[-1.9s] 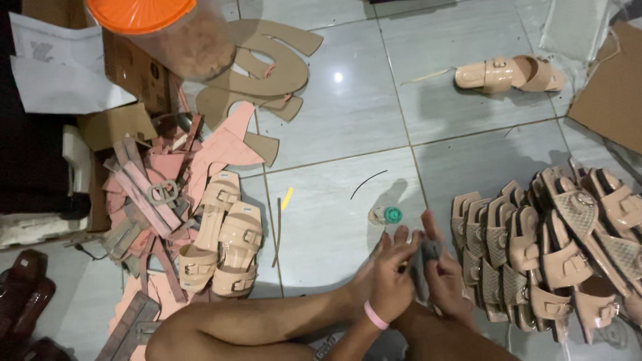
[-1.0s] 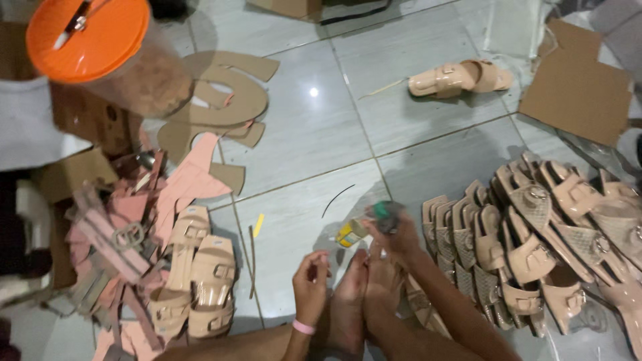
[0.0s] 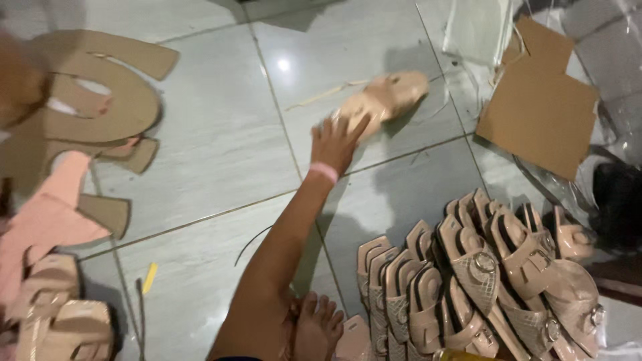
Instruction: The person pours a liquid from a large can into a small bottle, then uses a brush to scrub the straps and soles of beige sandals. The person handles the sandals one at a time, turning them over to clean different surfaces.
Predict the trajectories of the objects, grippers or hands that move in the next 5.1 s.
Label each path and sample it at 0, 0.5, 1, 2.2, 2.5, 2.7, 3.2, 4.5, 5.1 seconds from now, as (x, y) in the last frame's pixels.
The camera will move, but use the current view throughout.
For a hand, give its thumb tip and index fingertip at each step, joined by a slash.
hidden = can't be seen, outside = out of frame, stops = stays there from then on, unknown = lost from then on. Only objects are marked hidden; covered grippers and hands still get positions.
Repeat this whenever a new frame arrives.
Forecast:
small clear bottle with green cap and yellow label: (463, 356) outside (263, 350) (284, 355) (353, 337) (385, 328) (265, 281) (262, 269) (262, 269)
dark gray scrubbing cloth: (360, 345) outside (326, 319) (338, 326) (332, 313) (327, 304) (316, 279) outside (235, 355)
beige buckle sandal: (395, 94) (175, 346) (176, 335) (144, 308) outside outside outside outside outside
beige buckle sandal: (361, 115) outside outside outside stops
left hand: (355, 146)/(367, 115) outside/(146, 331) outside/(160, 310) (161, 326)/(134, 260) outside outside outside outside/(152, 354) outside/(133, 355)
right hand: (470, 306)/(487, 290) (345, 339)/(374, 328) (292, 317)/(329, 302) (308, 317)/(343, 312) (370, 295)/(362, 282) (372, 292)/(360, 287) (297, 267)/(316, 255) outside outside

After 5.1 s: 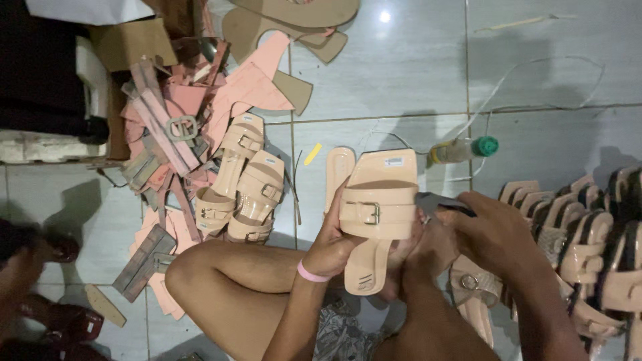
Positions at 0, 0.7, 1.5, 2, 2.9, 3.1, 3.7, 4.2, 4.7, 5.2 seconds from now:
dark gray scrubbing cloth: (439, 205) (426, 222) (407, 187) (426, 177) (396, 213) (376, 236) (390, 222) (382, 202) (363, 227) (398, 264)
beige buckle sandal: (377, 217) (366, 212) (365, 215) (359, 208) (367, 192) (364, 191) (368, 195) (356, 198) (351, 195) (330, 185)
left hand: (375, 236)/(363, 177) (367, 231)/(351, 176) (361, 226)/(368, 189) (353, 216)/(349, 173) (323, 184)/(358, 167) (320, 186)/(358, 172) (315, 201)/(351, 178) (304, 181)/(354, 167) (303, 172)/(351, 160) (275, 171)/(325, 151)
right hand: (453, 231)/(442, 214) (435, 236)/(427, 225) (421, 207)/(413, 196) (440, 202)/(420, 181) (408, 240)/(393, 222) (399, 247)/(379, 234) (393, 244)/(379, 231) (394, 234)/(381, 219) (388, 250)/(362, 234) (415, 270)/(393, 269)

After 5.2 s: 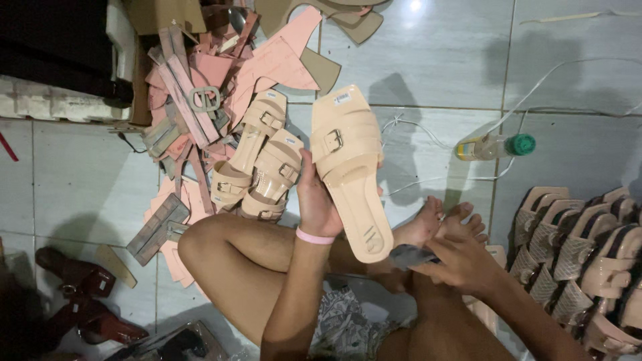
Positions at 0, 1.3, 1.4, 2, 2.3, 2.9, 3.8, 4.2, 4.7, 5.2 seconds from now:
dark gray scrubbing cloth: (412, 257) (431, 217) (428, 192) (424, 198) (437, 200) (415, 195) (410, 146) (395, 148) (555, 169) (538, 160)
beige buckle sandal: (351, 170) (380, 200) (383, 200) (361, 232) (307, 147) (311, 144) stops
beige buckle sandal: (361, 158) (361, 158) (361, 158) (361, 158) (361, 158) (400, 183) (388, 180) (384, 181) (394, 178) (426, 209)
left hand: (298, 150)/(351, 133) (348, 201)/(367, 180) (347, 207)/(367, 188) (334, 198)/(362, 201) (281, 141)/(278, 137) (386, 223)/(348, 175) (385, 233)/(359, 179) (386, 233)/(361, 182) (402, 189)/(382, 154) (412, 218)/(400, 192)
right hand: (429, 264)/(406, 262) (430, 234)/(425, 223) (434, 221)/(428, 206) (432, 225)/(420, 207) (434, 221)/(439, 201) (429, 217)/(411, 195) (414, 168)/(400, 145) (406, 164)/(392, 144) (520, 180)/(531, 172) (502, 155)/(530, 156)

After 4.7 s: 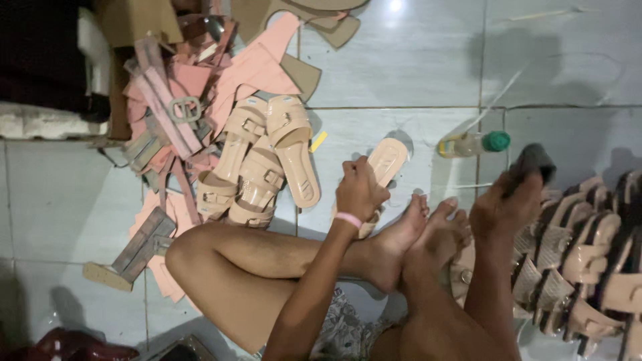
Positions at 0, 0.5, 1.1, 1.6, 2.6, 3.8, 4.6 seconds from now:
small clear bottle with green cap and yellow label: (472, 144) (472, 144) (474, 146) (505, 151) (468, 149) stops
dark gray scrubbing cloth: (531, 165) (515, 157) (515, 151) (570, 171) (509, 157) (377, 213) (383, 202)
beige buckle sandal: (373, 183) (399, 218) (416, 247) (420, 253) (381, 282) (359, 241) (352, 237)
left hand: (387, 190)/(365, 157) (395, 220)/(382, 196) (409, 260)/(388, 221) (420, 271)/(393, 225) (373, 247)/(394, 208) (375, 244)/(348, 207) (371, 243)/(345, 210)
right hand: (499, 178)/(509, 169) (480, 153)/(506, 153) (475, 147)/(508, 148) (548, 152)/(571, 160) (492, 162)/(505, 158) (392, 232)/(376, 212) (389, 232)/(376, 214)

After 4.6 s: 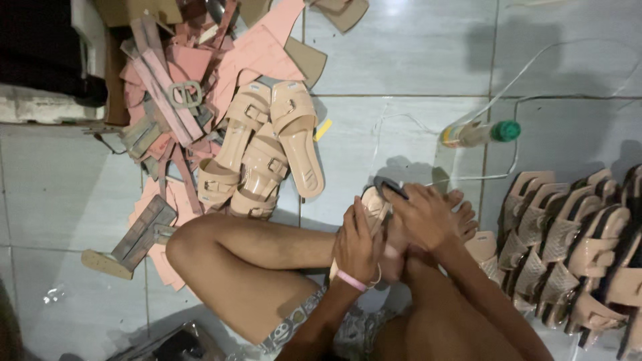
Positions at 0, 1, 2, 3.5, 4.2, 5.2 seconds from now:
dark gray scrubbing cloth: (391, 190) (384, 197) (380, 199) (379, 208) (411, 201) (393, 206)
beige buckle sandal: (368, 226) (368, 232) (368, 229) (369, 236) (367, 230) (369, 240)
left hand: (379, 231)/(354, 198) (381, 229)/(359, 195) (378, 229)/(359, 196) (381, 234)/(358, 199) (381, 235)/(354, 197) (384, 247)/(360, 207)
right hand: (397, 221)/(383, 202) (395, 217)/(383, 199) (390, 221)/(374, 196) (396, 238)/(380, 204) (421, 221)/(407, 208) (407, 227)/(393, 210)

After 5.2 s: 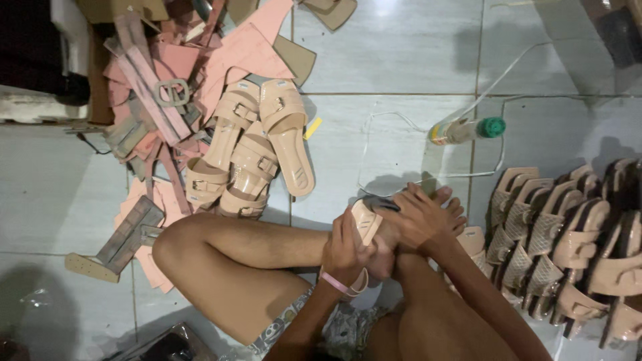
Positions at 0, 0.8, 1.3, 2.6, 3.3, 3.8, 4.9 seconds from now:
dark gray scrubbing cloth: (382, 205) (399, 205) (395, 211) (384, 204) (397, 209) (423, 182) (404, 209)
beige buckle sandal: (358, 239) (361, 239) (360, 238) (359, 239) (358, 237) (374, 192) (324, 180)
left hand: (373, 246)/(349, 206) (374, 247)/(351, 209) (375, 248)/(351, 208) (374, 248)/(348, 206) (368, 239)/(342, 200) (347, 169)/(338, 159) (290, 195)/(322, 156)
right hand: (396, 225)/(382, 209) (411, 227)/(396, 212) (406, 226)/(392, 213) (396, 227)/(384, 208) (406, 224)/(393, 209) (425, 211)/(424, 191) (399, 231)/(397, 214)

